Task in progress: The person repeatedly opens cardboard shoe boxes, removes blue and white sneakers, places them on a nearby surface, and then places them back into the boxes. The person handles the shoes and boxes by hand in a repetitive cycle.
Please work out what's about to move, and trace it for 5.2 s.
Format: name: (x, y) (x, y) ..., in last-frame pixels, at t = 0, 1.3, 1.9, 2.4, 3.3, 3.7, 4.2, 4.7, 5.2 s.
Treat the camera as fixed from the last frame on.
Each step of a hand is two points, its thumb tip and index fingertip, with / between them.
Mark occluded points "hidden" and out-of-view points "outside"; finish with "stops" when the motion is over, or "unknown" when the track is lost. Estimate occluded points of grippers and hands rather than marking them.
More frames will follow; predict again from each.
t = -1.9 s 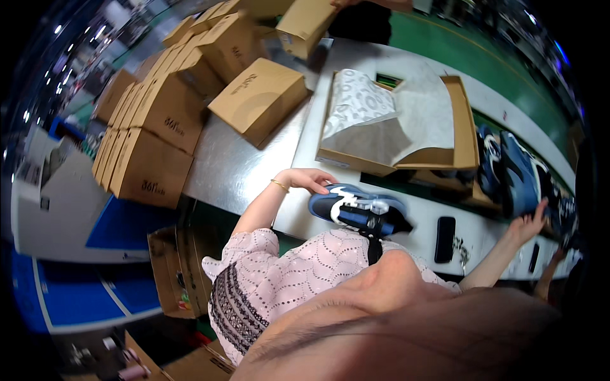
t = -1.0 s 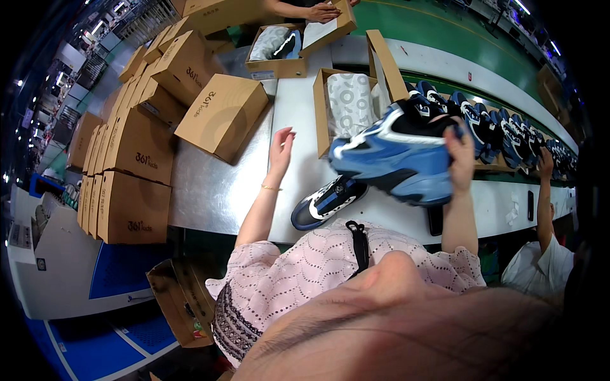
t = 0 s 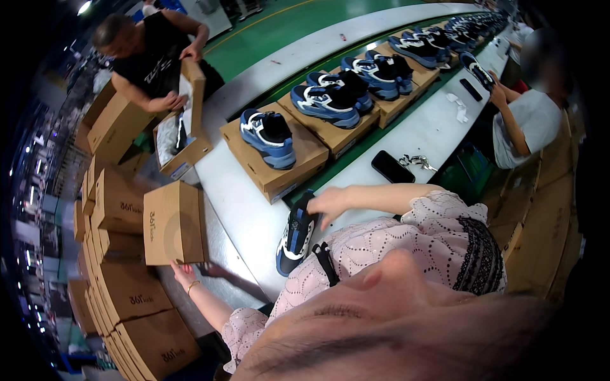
brown cardboard shoe box: (174, 224) (230, 202) (222, 217) (228, 208) (231, 173) (233, 175) (231, 184) (232, 177) (230, 187)
blue, black and white sneaker: (297, 233) (312, 120) stops
white patterned tissue paper: hidden hidden hidden hidden (231, 172) (231, 172) (237, 166) (235, 153) (245, 158)
left hand: (169, 259)/(178, 260) (280, 211)/(281, 212) (251, 238)/(269, 231) (242, 253)/(246, 264) (213, 154)/(223, 144) (286, 160)/(287, 164) (241, 186)/(234, 179) (274, 137)/(271, 138) (268, 199)/(260, 202)
right hand: (319, 226)/(312, 211) (310, 198)/(307, 195) (329, 219)/(326, 218) (334, 222)/(332, 220) (284, 232)/(280, 231) (287, 180)/(287, 181) (280, 189)/(277, 184) (266, 189)/(261, 186) (252, 157)/(247, 153)

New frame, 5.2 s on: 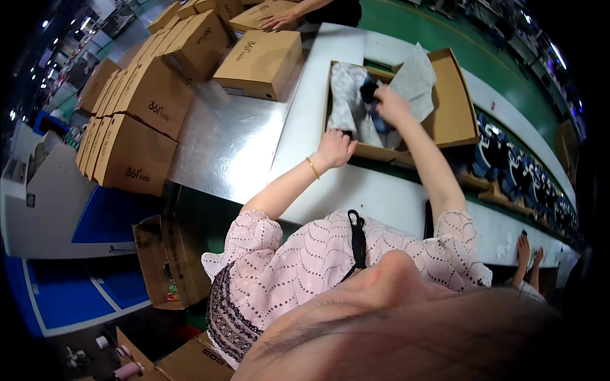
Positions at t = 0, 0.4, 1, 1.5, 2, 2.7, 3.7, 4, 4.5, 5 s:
brown cardboard shoe box: (386, 112) (400, 110) (400, 110) (392, 106) (412, 118) stops
brown cardboard shoe box: (259, 65) (259, 65) (259, 65) (259, 65) (297, 131) (307, 125) (310, 133) (321, 134) (330, 103) (332, 95)
blue, black and white sneaker: (377, 107) (413, 92) (514, 145) (480, 166) (416, 108) stops
blue, black and white sneaker: hidden hidden (370, 166) (377, 187) (377, 187) (369, 187) (437, 128) stops
white patterned tissue paper: (372, 100) (364, 99) (394, 119) (374, 112) hidden hidden hidden hidden hidden hidden
left hand: (354, 146)/(344, 140) (353, 130)/(339, 96) (339, 143)/(343, 134) (367, 147)/(374, 141) (275, 125)/(257, 108) (279, 128)/(263, 123) (277, 143)/(266, 134) (291, 147)/(277, 137) (300, 101)/(291, 94) (294, 71)/(297, 72)
right hand: (379, 105)/(377, 98) (443, 84)/(443, 80) (546, 179)/(544, 171) (507, 178)/(512, 172) (403, 127)/(412, 110) (399, 192)/(398, 170) (417, 173)/(418, 172) (384, 208)/(393, 208) (424, 230)/(445, 223) (411, 224)/(436, 220)

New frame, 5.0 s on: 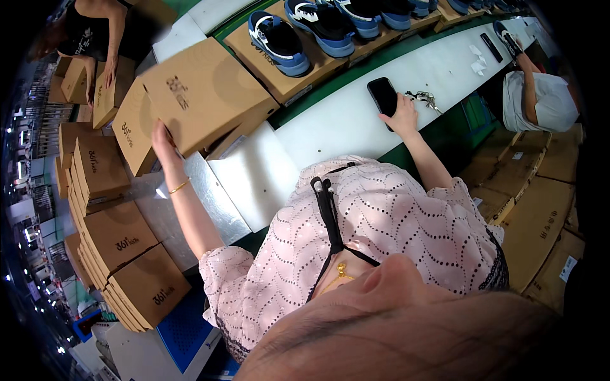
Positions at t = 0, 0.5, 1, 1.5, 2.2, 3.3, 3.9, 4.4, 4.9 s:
brown cardboard shoe box: (208, 98) (219, 101) (225, 92) (228, 92) (221, 93) (231, 106) stops
blue, black and white sneaker: hidden (227, 88) (227, 88) (227, 88) (227, 88) (235, 83) (250, 62) (272, 59) (357, 16)
blue, black and white sneaker: hidden hidden hidden hidden hidden hidden hidden (216, 99) (266, 168)
white patterned tissue paper: hidden (195, 102) (195, 102) (195, 102) (195, 102) (198, 124) (207, 110) (196, 110) (196, 110)
left hand: (161, 120)/(166, 114) (344, 47)/(323, 20) (262, 69)/(270, 69) (229, 123)/(226, 126) (230, 123)/(220, 129) (236, 115)/(223, 116) (222, 114)/(203, 114) (212, 103)/(219, 107) (234, 168)/(233, 163)
right hand: (382, 116)/(399, 94) (373, 116)/(390, 89) (249, 119)/(242, 114) (303, 117)/(298, 108) (374, 116)/(384, 87) (254, 98)/(247, 106) (239, 7)/outside (282, 6)/outside outside

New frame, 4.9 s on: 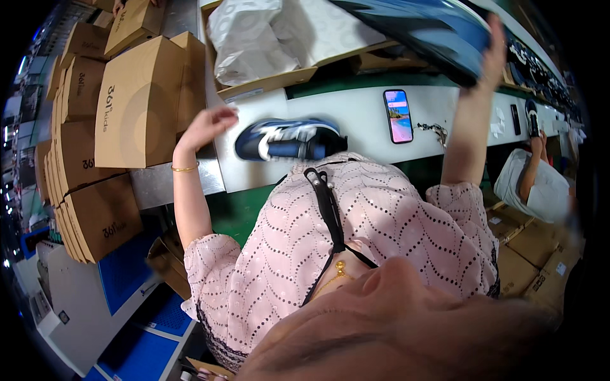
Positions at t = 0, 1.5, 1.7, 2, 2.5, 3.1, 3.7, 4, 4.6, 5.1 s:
brown cardboard shoe box: (272, 48) (263, 35) (286, 23) (317, 23) (326, 28) stops
brown cardboard shoe box: hidden (96, 100) (96, 100) (96, 100) (96, 100) (107, 92) (234, 27) (211, 59) (212, 66) (266, 42)
blue, black and white sneaker: (424, 33) (331, 14) stops
blue, black and white sneaker: (291, 140) (291, 140) (277, 129) (306, 122) (374, 15) (380, 21) stops
blue, black and white sneaker: hidden hidden hidden hidden hidden hidden hidden hidden (230, 59) (255, 53)
left hand: (236, 122)/(235, 115) (241, 70)/(226, 66) (261, 53)/(246, 47) (292, 48)/(285, 45) (200, 310)/(290, 338) (147, 120)/(149, 122) (302, 96)/(290, 88) (278, 91)/(279, 80) (297, 46)/(249, 11) (262, 93)/(254, 99)
right hand: (495, 30)/(493, 18) (309, 78)/(313, 69) (319, 127)/(313, 106) (346, 112)/(354, 98) (390, 33)/(396, 27) (349, 121)/(351, 119) (335, 124)/(342, 120) (338, 127)/(343, 123) (252, 123)/(251, 118) (278, 78)/(268, 77)

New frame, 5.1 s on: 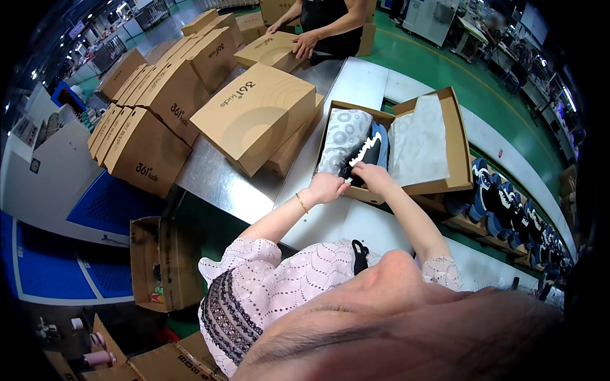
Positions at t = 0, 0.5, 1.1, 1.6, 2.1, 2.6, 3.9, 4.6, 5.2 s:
brown cardboard shoe box: (381, 150) (378, 156) (378, 156) (378, 156) (378, 156) (363, 145) (354, 141) (392, 166) (389, 169)
brown cardboard shoe box: (270, 50) (270, 50) (270, 50) (270, 50) (270, 50) (270, 50) (270, 50) (270, 50) (281, 85)
blue, black and white sneaker: (368, 152) (382, 140) (434, 170) (437, 173) (493, 203) (460, 213) (396, 159) stops
blue, black and white sneaker: hidden hidden (336, 140) (327, 137) (322, 228) (317, 217) (423, 135) (433, 170) (419, 169)
white patterned tissue paper: (343, 138) (345, 137) (391, 138) (391, 138) (391, 138) (362, 138) hidden hidden hidden
left hand: (347, 184)/(337, 185) (341, 171)/(330, 152) (332, 146)/(324, 129) (317, 152)/(309, 134) (307, 214)/(318, 202) (354, 176)/(349, 178) (277, 130)/(274, 131) (362, 162)/(356, 150) (306, 139)/(299, 130)
right hand: (362, 182)/(357, 177) (384, 129)/(392, 126) (451, 162)/(443, 158) (447, 163)/(444, 158) (531, 238)/(519, 212) (493, 222)/(491, 213) (419, 182)/(421, 185) (419, 191)/(429, 191) (368, 235)/(372, 233)

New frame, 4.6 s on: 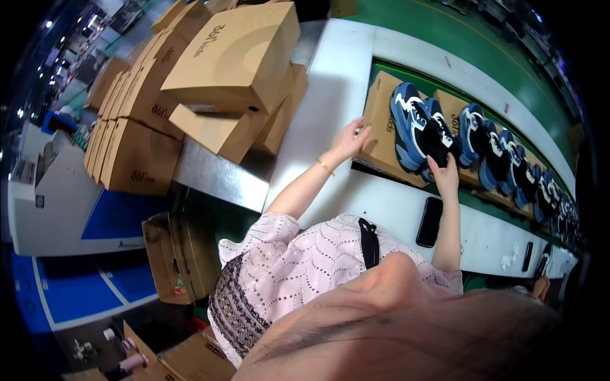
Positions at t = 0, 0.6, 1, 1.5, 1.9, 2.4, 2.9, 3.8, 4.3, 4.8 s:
brown cardboard shoe box: (234, 59) (240, 64) (327, 90) (323, 86) (323, 88) (328, 90) (350, 107) (360, 108) stops
blue, black and white sneaker: (441, 133) (427, 135) (427, 135) (427, 135) (427, 135) (427, 135) hidden hidden hidden hidden
blue, black and white sneaker: hidden hidden hidden hidden hidden (305, 114) (305, 114) (296, 123) (308, 111) (391, 107)
white patterned tissue paper: hidden hidden hidden hidden hidden (302, 93) (302, 93) (307, 98) (322, 96) (320, 86)
left hand: (361, 131)/(353, 118) (296, 116)/(286, 108) (340, 158)/(343, 146) (309, 108)/(305, 93) (297, 94)/(284, 84) (372, 114)/(373, 99) (327, 134)/(321, 136) (334, 134)/(324, 136) (322, 123)/(305, 110) (315, 128)/(320, 116)
right hand: (428, 156)/(438, 154) (378, 206)/(383, 203) (375, 207)/(380, 204) (400, 172)/(400, 174) (385, 184)/(384, 183) (325, 129)/(326, 121) (345, 128)/(351, 120) (349, 133)/(341, 125) (385, 86)/(389, 89) (437, 104)/(437, 99)

